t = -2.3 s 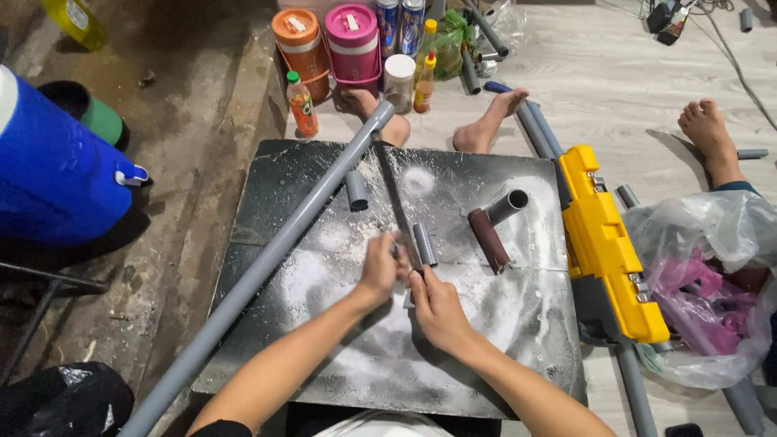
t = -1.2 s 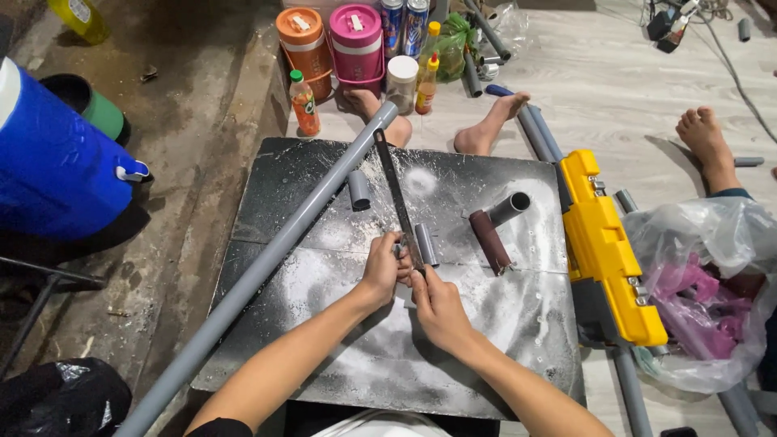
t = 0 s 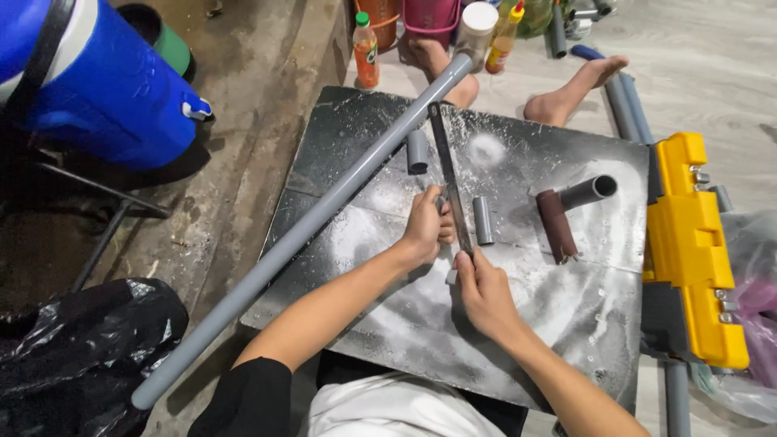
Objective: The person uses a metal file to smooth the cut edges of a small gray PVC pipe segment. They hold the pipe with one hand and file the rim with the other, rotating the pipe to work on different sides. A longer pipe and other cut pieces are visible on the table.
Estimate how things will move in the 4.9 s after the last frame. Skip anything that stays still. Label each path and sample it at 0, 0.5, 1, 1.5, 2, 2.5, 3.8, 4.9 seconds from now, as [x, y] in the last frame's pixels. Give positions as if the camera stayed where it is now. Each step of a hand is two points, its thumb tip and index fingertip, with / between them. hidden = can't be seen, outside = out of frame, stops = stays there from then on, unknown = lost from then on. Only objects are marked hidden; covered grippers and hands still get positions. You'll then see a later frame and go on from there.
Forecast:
metal file with black handle: [453, 192] [464, 183] [460, 183] [458, 183] [462, 179] [479, 172] [484, 168] [476, 171]
small gray cut PVC piece: [439, 203] [454, 217] [450, 214] [448, 203] [453, 216] [466, 235] [460, 228] [462, 227]
left hand: [443, 186]/[440, 209] [459, 191]/[459, 218] [453, 197]/[453, 218] [446, 184]/[451, 204] [454, 191]/[456, 217] [475, 212]/[472, 238] [468, 208]/[457, 231] [467, 207]/[459, 231]
right hand: [462, 255]/[455, 274] [466, 251]/[457, 269] [463, 249]/[454, 268] [462, 251]/[455, 268] [465, 249]/[455, 267] [478, 246]/[465, 267] stops

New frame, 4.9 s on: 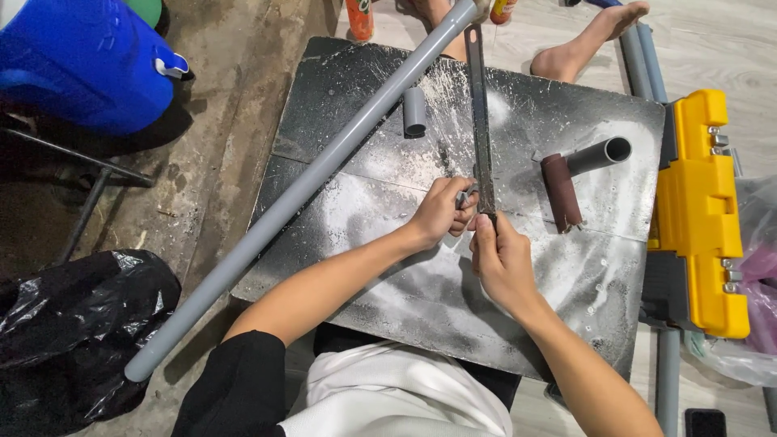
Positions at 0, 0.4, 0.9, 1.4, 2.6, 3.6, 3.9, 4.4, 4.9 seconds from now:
metal file with black handle: [482, 136] [482, 137] [477, 139] [487, 133] [498, 124] [477, 135] [463, 146] [468, 143] [456, 153]
small gray cut PVC piece: [465, 197] [465, 196] [465, 199] [471, 209] [483, 199] [467, 199] [456, 192] [465, 200] [448, 183]
left hand: [471, 175]/[462, 201] [471, 176]/[464, 201] [474, 178]/[468, 203] [480, 189]/[469, 214] [483, 196]/[492, 206] [472, 182]/[466, 207] [459, 172]/[454, 195] [463, 185]/[466, 208] [449, 167]/[448, 192]
right hand: [487, 219]/[470, 234] [487, 218]/[470, 235] [480, 219]/[466, 235] [485, 216]/[472, 237] [502, 206]/[488, 214] [482, 218]/[487, 212] [473, 221]/[476, 221] [471, 219]/[468, 230] [469, 226]/[463, 240]

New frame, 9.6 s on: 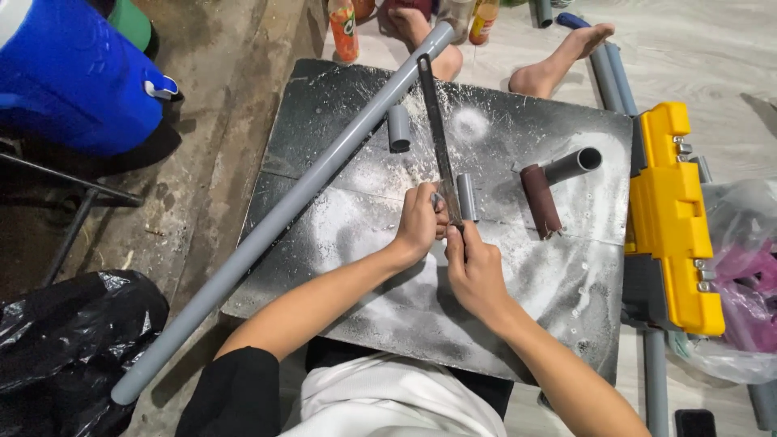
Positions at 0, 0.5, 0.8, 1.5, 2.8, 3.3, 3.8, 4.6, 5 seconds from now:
small gray cut PVC piece: [436, 200] [436, 198] [434, 189] [434, 194] [427, 186] [423, 181] [441, 199] [427, 186] [428, 186]
left hand: [438, 183]/[437, 209] [439, 179]/[434, 206] [434, 173]/[439, 194] [434, 176]/[430, 202] [427, 167]/[429, 193] [423, 159]/[428, 183] [441, 178]/[444, 203] [428, 169]/[432, 191] [429, 170]/[430, 192]

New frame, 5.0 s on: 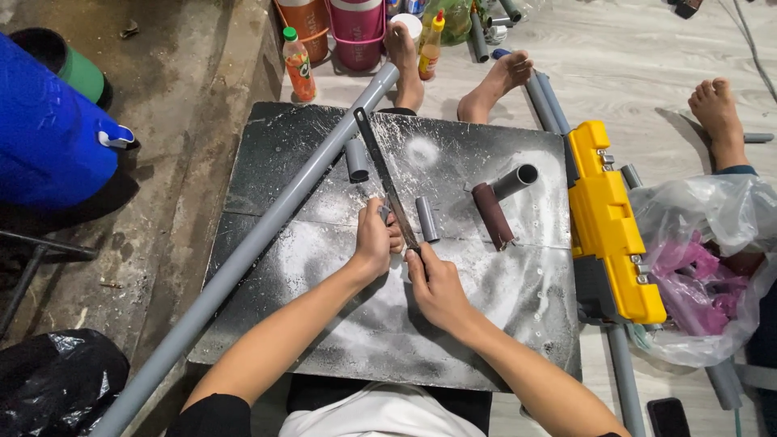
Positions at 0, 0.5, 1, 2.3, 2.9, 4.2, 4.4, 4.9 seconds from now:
left hand: [385, 199]/[387, 219] [382, 196]/[386, 218] [384, 198]/[386, 218] [385, 198]/[385, 220] [385, 199]/[388, 222] [381, 196]/[388, 216] [380, 196]/[384, 218] [395, 208]/[395, 233]

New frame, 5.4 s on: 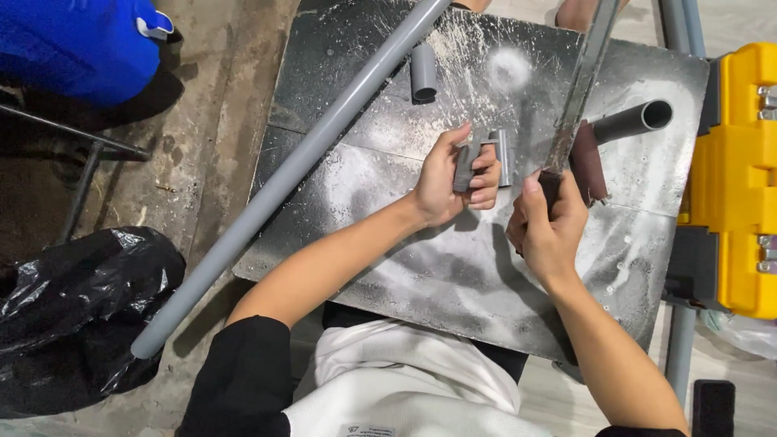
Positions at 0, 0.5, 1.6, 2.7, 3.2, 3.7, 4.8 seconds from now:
metal file with black handle: [579, 91] [563, 102] [574, 76] [544, 85] [549, 82] [550, 83] [567, 75]
small gray cut PVC piece: [466, 165] [470, 170] [483, 174] [479, 167] [471, 161] stops
left hand: [466, 122]/[473, 165] [464, 124]/[474, 174] [484, 127]/[486, 177] [477, 123]/[479, 172] [471, 117]/[473, 168] [471, 119]/[471, 171] [462, 118]/[470, 169]
right hand: [539, 178]/[526, 196] [519, 189]/[517, 189] [508, 176]/[512, 178] [481, 192]/[505, 179] [501, 187]/[518, 180] [480, 200]/[520, 179] [504, 186]/[523, 178]

